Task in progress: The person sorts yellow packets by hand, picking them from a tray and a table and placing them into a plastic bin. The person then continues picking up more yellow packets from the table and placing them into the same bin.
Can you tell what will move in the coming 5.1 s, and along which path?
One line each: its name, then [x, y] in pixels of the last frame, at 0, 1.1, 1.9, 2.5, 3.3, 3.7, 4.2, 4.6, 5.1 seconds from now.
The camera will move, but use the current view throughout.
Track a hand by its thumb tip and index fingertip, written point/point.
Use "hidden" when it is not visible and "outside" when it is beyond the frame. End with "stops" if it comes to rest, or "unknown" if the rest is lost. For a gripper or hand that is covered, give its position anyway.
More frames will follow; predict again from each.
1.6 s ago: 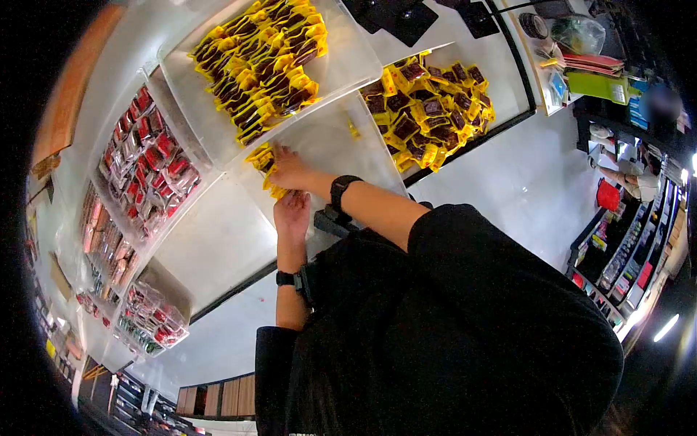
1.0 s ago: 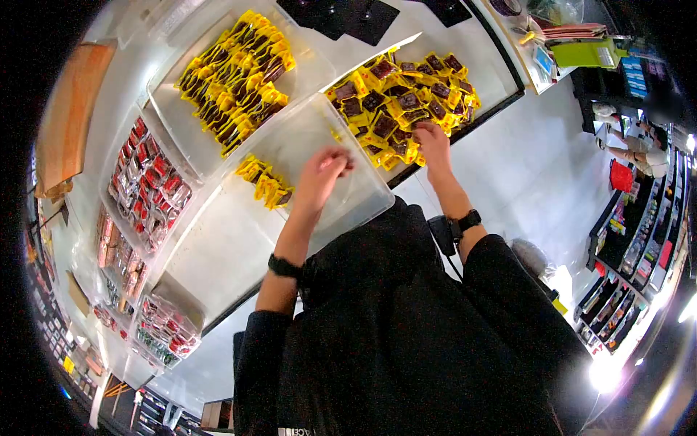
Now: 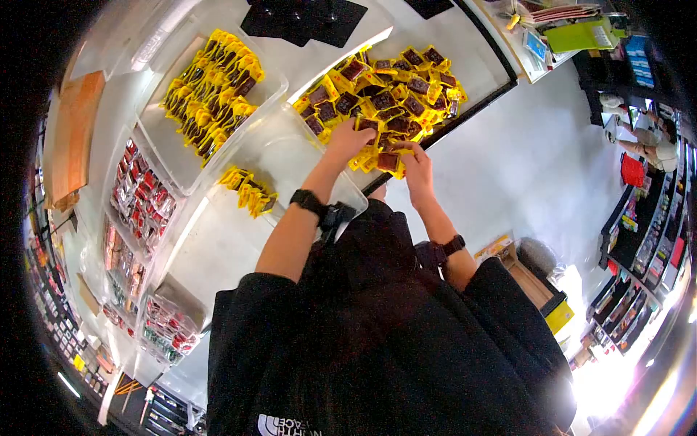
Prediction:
yellow snack packet: [367, 129] [302, 243] [279, 223] [311, 240] [314, 213] [336, 183] [363, 192] [316, 216] [324, 194]
yellow snack packet: [390, 161] [351, 228] [316, 247] [328, 234] hidden hidden hidden hidden hidden
yellow snack packet: hidden hidden hidden hidden [406, 152] [419, 151] [385, 217] [325, 239] hidden
left hand: [372, 131]/[368, 129] [292, 252]/[301, 219] [278, 228]/[280, 211] [293, 237]/[314, 219] [312, 211]/[315, 197] [346, 179]/[332, 166] [357, 198]/[355, 171] [321, 227]/[307, 200] [336, 207]/[321, 177]
right hand: [406, 155]/[399, 145] [377, 224]/[365, 209] [328, 237]/[335, 240] [318, 226]/[323, 227] [411, 136]/[420, 149] [427, 145]/[434, 153] [391, 177]/[379, 191] [324, 204]/[311, 216] [347, 186]/[333, 203]

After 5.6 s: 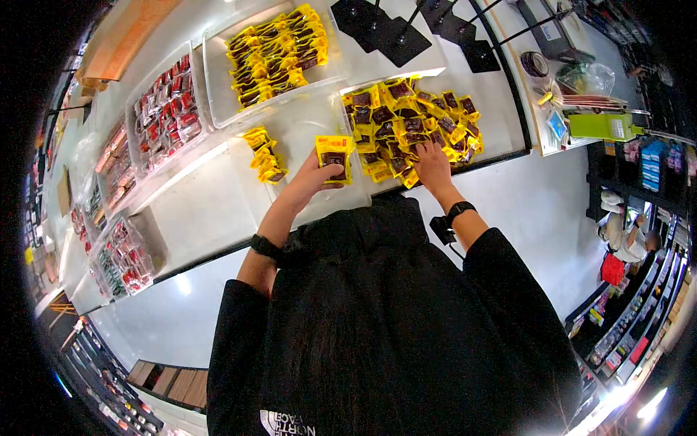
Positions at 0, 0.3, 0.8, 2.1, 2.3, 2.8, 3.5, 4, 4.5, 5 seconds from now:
yellow snack packet: [334, 159] [336, 158] [340, 161] [280, 190] [280, 188] [281, 185] [273, 185] [275, 187] [279, 184] [266, 187]
yellow snack packet: [420, 146] [420, 144] [367, 163] hidden hidden hidden hidden hidden hidden hidden
left hand: [342, 163]/[342, 145] [341, 160]/[342, 144] [344, 154]/[351, 144] [284, 189]/[278, 189] [286, 186]/[287, 182] [281, 185]/[286, 187] [268, 188]/[276, 194] [278, 186]/[287, 186] [277, 186]/[284, 186] [272, 186]/[268, 192]
right hand: [421, 156]/[422, 143] [423, 152]/[428, 146] [363, 173]/[361, 163] [281, 191]/[278, 171] [282, 192]/[281, 169] [283, 185]/[285, 172] [279, 178]/[276, 175] [275, 179]/[270, 179] [284, 170]/[287, 166] [282, 147]/[297, 149]

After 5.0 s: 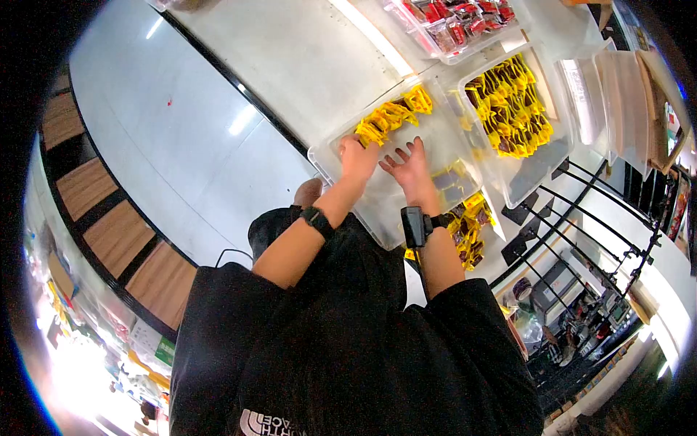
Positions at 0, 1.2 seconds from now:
left hand: [374, 144]/[360, 135] [401, 126]/[385, 103]
right hand: [415, 135]/[406, 142] [416, 111]/[399, 109]

